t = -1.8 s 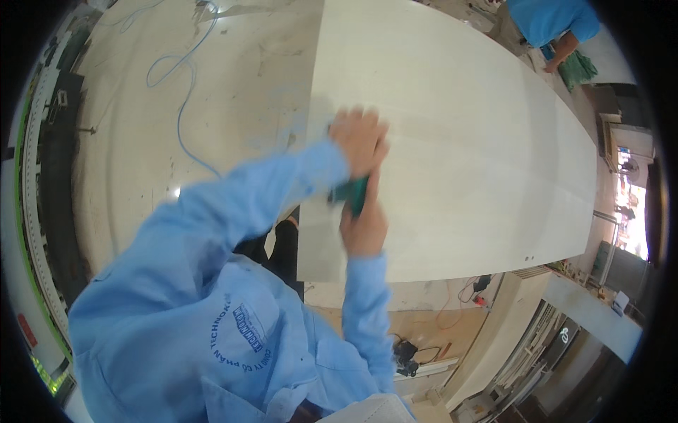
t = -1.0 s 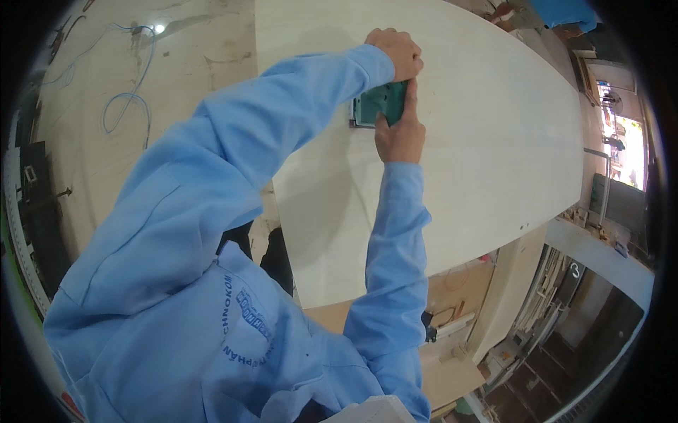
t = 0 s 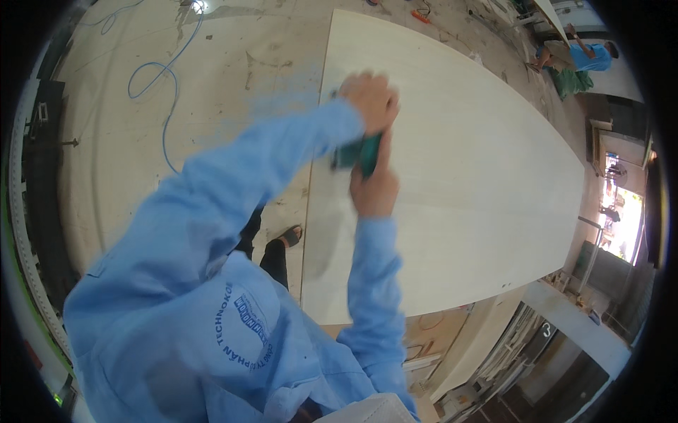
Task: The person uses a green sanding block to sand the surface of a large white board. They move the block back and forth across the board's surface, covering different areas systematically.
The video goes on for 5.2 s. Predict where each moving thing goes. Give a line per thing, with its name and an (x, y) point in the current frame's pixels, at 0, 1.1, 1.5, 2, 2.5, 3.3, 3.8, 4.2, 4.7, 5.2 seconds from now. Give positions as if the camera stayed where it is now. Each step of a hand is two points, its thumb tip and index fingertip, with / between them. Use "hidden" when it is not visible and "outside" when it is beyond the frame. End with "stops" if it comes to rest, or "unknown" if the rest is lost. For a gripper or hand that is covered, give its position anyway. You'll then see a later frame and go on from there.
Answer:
green corded electric sander: (361, 137) (337, 149) (380, 60) (359, 64) (362, 44) (364, 49) (423, 65) (413, 64) (452, 81) (422, 56)
left hand: (394, 105)/(382, 103) (371, 136)/(374, 129) (405, 36)/(401, 37) (383, 38)/(380, 38) (390, 20)/(390, 18) (399, 37)/(399, 30) (452, 63)/(452, 60) (441, 59)/(442, 58) (478, 79)/(473, 77) (449, 53)/(448, 53)
right hand: (359, 167)/(392, 129) (333, 196)/(369, 165) (376, 87)/(406, 54) (359, 94)/(387, 55) (369, 70)/(394, 35) (366, 77)/(400, 54) (416, 93)/(450, 75) (399, 96)/(434, 77) (440, 101)/(473, 89) (402, 85)/(437, 68)

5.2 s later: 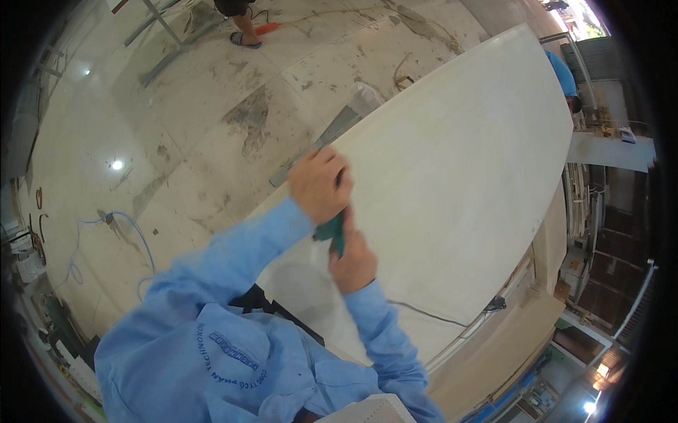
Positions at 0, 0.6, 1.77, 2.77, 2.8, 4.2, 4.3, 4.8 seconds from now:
green corded electric sander: (326, 209) (367, 181) (322, 310) (432, 320) (439, 312) (252, 266) (282, 236) (264, 264)
left hand: (346, 175)/(345, 172) (401, 156)/(395, 149) (351, 318)/(353, 312) (444, 334)/(444, 327) (455, 321)/(456, 314) (275, 263)/(281, 255) (307, 224)/(310, 217) (284, 278)/(290, 266)
right hand: (338, 248)/(350, 205) (363, 213)/(399, 178) (312, 338)/(342, 326) (408, 338)/(439, 341) (420, 327)/(451, 329) (266, 298)/(281, 273) (289, 268)/(312, 240) (266, 301)/(292, 283)

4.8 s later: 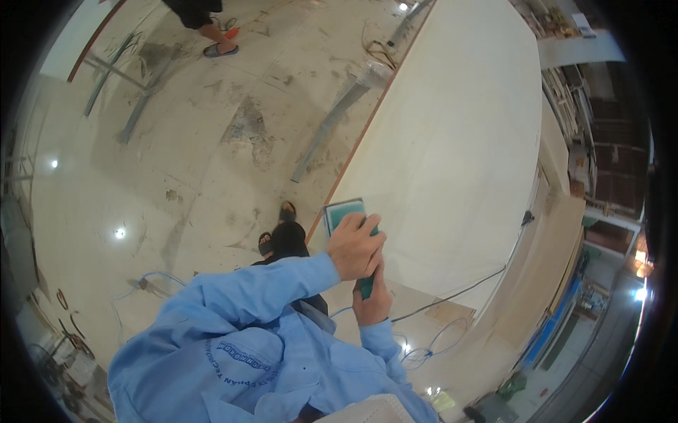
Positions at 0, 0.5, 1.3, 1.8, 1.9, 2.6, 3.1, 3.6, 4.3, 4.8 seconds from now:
green corded electric sander: (353, 244) (426, 92) (432, 74) (453, 45) (440, 63) (486, 76) (437, 85) (464, 31) outside (454, 7)
left hand: (379, 247)/(380, 234) (450, 73)/(445, 74) (449, 72)/(451, 68) (471, 41)/(475, 42) (455, 61)/(465, 61) (505, 82)/(502, 84) (457, 94)/(462, 94) (477, 30)/(476, 30) outside/(476, 1) (469, 10)/(470, 9)
right hand: (363, 277)/(384, 250) (429, 111)/(454, 83) (434, 103)/(455, 82) (446, 55)/(471, 49) (432, 75)/(461, 70) (484, 79)/(506, 85) (421, 94)/(453, 106) (461, 42)/(481, 35) (466, 7)/(481, 3) (455, 17)/(472, 15)

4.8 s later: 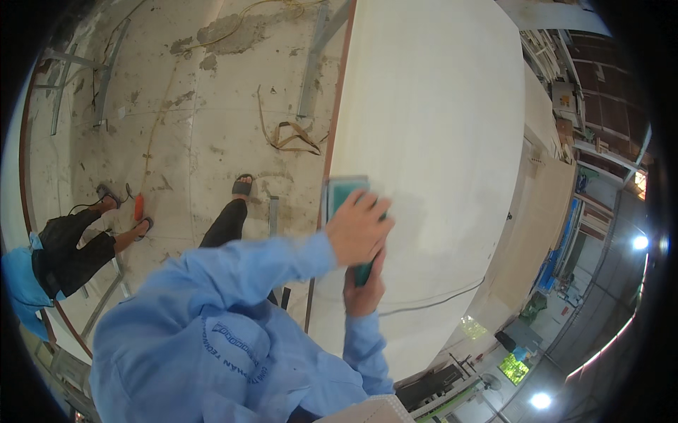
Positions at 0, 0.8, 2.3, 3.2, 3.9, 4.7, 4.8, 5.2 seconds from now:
green corded electric sander: (353, 227) (361, 163) (380, 32) outside (454, 59) (425, 81) (425, 127) (420, 191)
left hand: (381, 232)/(386, 218) (392, 166)/(396, 150) (402, 31)/(402, 22) outside (482, 72)/(480, 74) (446, 86)/(449, 85) (447, 139)/(452, 138) (437, 211)/(437, 209)
right hand: (353, 262)/(386, 240) (360, 204)/(397, 178) (385, 67)/(410, 38) outside (444, 64)/(475, 76) (387, 99)/(429, 97) (389, 146)/(431, 149) (389, 199)/(424, 218)

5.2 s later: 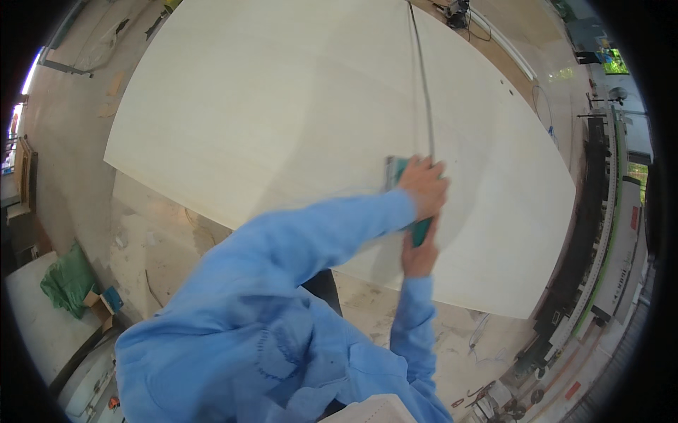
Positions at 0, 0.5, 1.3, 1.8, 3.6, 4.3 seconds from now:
green corded electric sander: (412, 200) (360, 102) (381, 150) (360, 160) (172, 174) (146, 108)
left hand: (438, 195)/(437, 189) (377, 79)/(374, 77) (405, 125)/(402, 120) (380, 140)/(378, 130) (169, 156)/(165, 150) (143, 87)/(143, 84)
right hand: (407, 233)/(437, 209) (369, 135)/(387, 94) (383, 183)/(409, 146) (373, 195)/(391, 155) (208, 189)/(184, 152) (165, 120)/(155, 86)

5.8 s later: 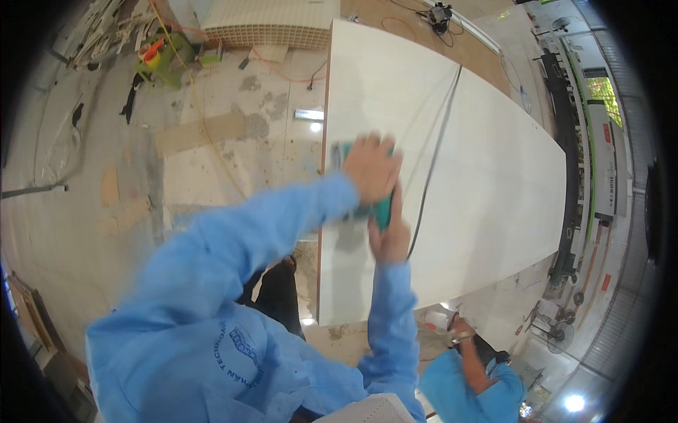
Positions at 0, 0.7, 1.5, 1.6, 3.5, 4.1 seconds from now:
green corded electric sander: (366, 188) (368, 53) (377, 61) (371, 66) (409, 86) (408, 98)
left hand: (393, 171)/(392, 161) (384, 37)/(383, 38) (396, 61)/(403, 61) (392, 69)/(402, 71) (427, 105)/(440, 110) (424, 119)/(441, 126)
right hand: (373, 218)/(402, 182) (368, 74)/(395, 43) (362, 88)/(398, 72) (354, 97)/(392, 82) (378, 43)/(408, 59) (390, 76)/(394, 98)

